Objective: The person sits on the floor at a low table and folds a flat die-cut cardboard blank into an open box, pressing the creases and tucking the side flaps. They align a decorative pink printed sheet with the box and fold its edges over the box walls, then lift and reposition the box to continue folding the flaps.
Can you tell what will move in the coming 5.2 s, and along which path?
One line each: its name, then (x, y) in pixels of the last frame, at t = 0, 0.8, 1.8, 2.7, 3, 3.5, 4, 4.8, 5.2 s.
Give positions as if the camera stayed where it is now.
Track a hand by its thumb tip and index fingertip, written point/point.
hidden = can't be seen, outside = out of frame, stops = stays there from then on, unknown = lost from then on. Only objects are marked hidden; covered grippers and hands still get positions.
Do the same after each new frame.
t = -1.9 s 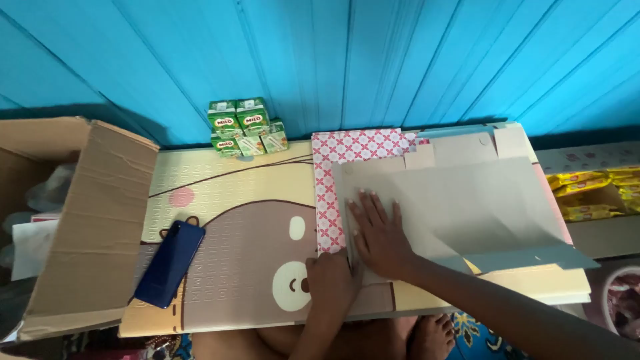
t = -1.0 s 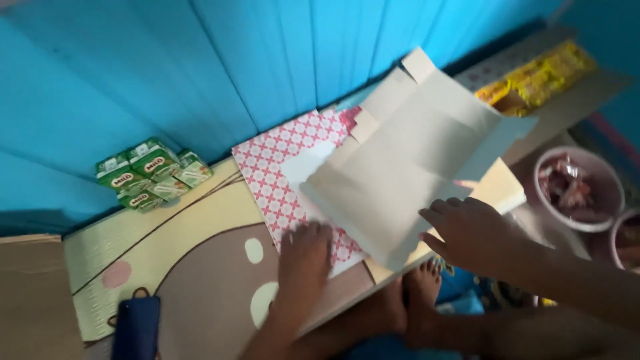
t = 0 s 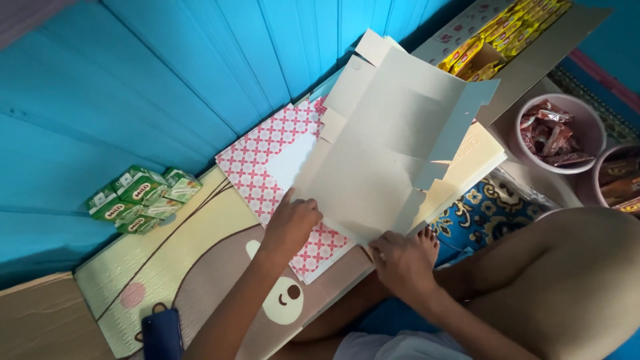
grey die-cut cardboard box blank: (392, 142) (379, 148) (369, 155) (365, 160) stops
left hand: (308, 218)/(314, 224) (296, 226)/(297, 214) (286, 239)/(275, 205) (281, 244)/(269, 210) (280, 241)/(268, 211) (281, 238)/(270, 210) (280, 238)/(269, 211) (274, 244)/(268, 215) (273, 242)/(268, 215)
right hand: (379, 248)/(377, 247) (351, 254)/(347, 246) (331, 257)/(323, 242) (321, 255)/(316, 243) (322, 257)/(317, 243) (323, 257)/(317, 242) (322, 258)/(316, 241) (328, 256)/(324, 251) (321, 255)/(317, 248)

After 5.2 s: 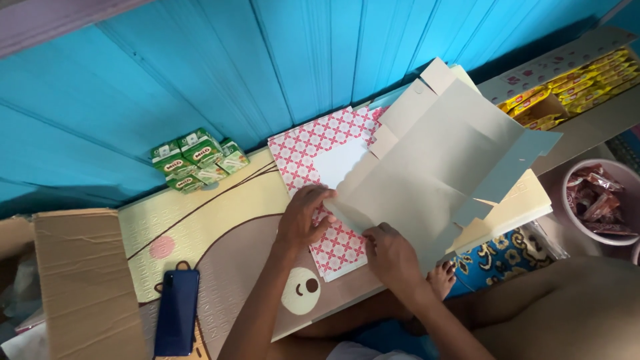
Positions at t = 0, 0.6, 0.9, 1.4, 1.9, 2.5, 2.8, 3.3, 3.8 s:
left hand: (337, 217)/(334, 194) (333, 219)/(332, 194) (331, 217)/(332, 194) (328, 212)/(332, 193) (326, 211)/(330, 193) (330, 209)/(330, 194) (331, 208)/(330, 194) stops
right hand: (370, 244)/(367, 236) (354, 234)/(356, 231) (349, 229)/(352, 227) (340, 220)/(345, 218) (334, 214)/(340, 213) (338, 220)/(345, 219) (343, 228)/(347, 220) (353, 235)/(359, 229) (358, 240)/(365, 235)

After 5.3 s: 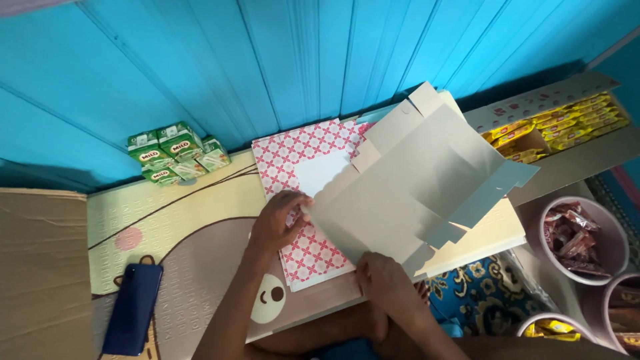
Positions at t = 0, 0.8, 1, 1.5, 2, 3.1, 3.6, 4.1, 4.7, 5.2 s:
grey die-cut cardboard box blank: (417, 185) (420, 189) (420, 191) (411, 190) (387, 203) (394, 194) stops
left hand: (307, 219)/(309, 203) (309, 220)/(309, 205) (309, 222)/(309, 206) (303, 226)/(302, 200) (278, 232)/(267, 217) (289, 237)/(290, 227) (278, 223)/(277, 222) (289, 243)/(287, 234) (290, 249)/(281, 231) (293, 252)/(285, 235)
right hand: (362, 272)/(363, 274) (369, 292)/(373, 288) (376, 290)/(373, 283) (361, 291)/(364, 287) (322, 284)/(318, 265) (301, 234)/(293, 213) (293, 236)/(290, 226) (293, 240)/(286, 226) (297, 244)/(285, 222) (296, 238)/(285, 221)

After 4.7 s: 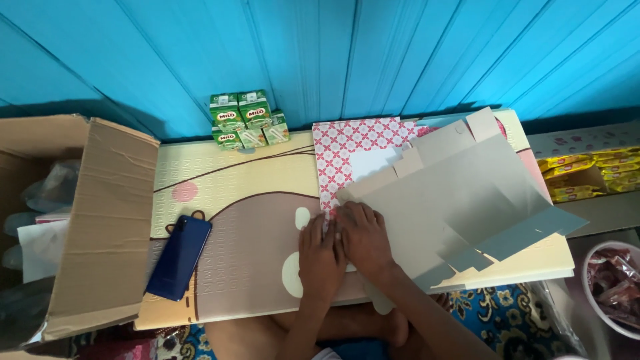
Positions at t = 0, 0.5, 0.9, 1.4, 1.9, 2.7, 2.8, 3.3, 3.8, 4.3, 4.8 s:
left hand: (339, 237)/(333, 218) (339, 241)/(336, 223) (339, 244)/(336, 221) (340, 243)/(336, 223) (339, 243)/(334, 220) (344, 205)/(322, 202) (341, 207)/(321, 203) (338, 211)/(317, 201) (336, 208)/(315, 195) (329, 226)/(323, 207) (336, 241)/(323, 216)
right hand: (343, 235)/(337, 211) (345, 228)/(339, 210) (345, 230)/(338, 210) (345, 234)/(337, 209) (343, 236)/(336, 209) (344, 227)/(338, 219) (344, 228)/(337, 217) (344, 229)/(338, 220) (344, 229)/(340, 218) (346, 230)/(344, 217) (359, 224)/(351, 206)

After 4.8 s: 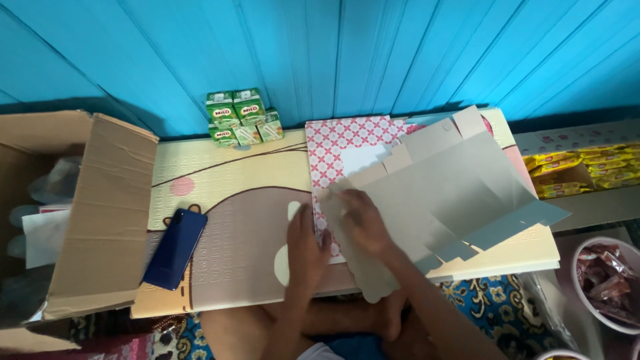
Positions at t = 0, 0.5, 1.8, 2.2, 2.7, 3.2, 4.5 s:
left hand: (327, 231)/(314, 207) (331, 305)/(321, 277) (322, 305)/(315, 280) (327, 281)/(322, 270) (334, 257)/(325, 254) (340, 240)/(335, 237) (333, 231)/(327, 234)
right hand: (349, 215)/(340, 197) (425, 329)/(429, 319) (425, 320)/(419, 286) (360, 213)/(344, 189) (345, 216)/(329, 192) (342, 220)/(325, 195) (337, 220)/(325, 190)

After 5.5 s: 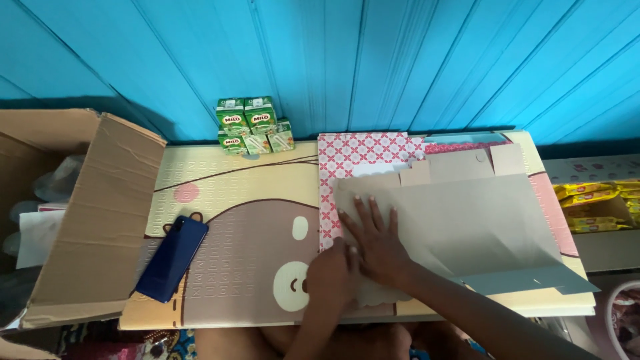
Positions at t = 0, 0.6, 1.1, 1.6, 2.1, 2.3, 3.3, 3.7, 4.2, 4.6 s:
grey die-cut cardboard box blank: (453, 223) (454, 221) (451, 222) (452, 219) (450, 220) (454, 220) (454, 218) (457, 219) (456, 213) (466, 218)
left hand: (348, 254)/(342, 255) (347, 256)/(341, 256) (345, 281)/(334, 274) (341, 285)/(333, 278) (350, 281)/(346, 273) (345, 272)/(335, 262) (379, 221)/(347, 195) (359, 212)/(340, 190) (378, 212)/(351, 190) (334, 219)/(322, 197)
right hand: (350, 247)/(344, 213) (352, 252)/(346, 218) (351, 251)/(346, 216) (351, 259)/(347, 223) (349, 261)/(345, 224) (355, 260)/(346, 224) (354, 242)/(352, 199) (350, 209)/(349, 185) (352, 214)/(349, 193) (345, 191)/(353, 200)

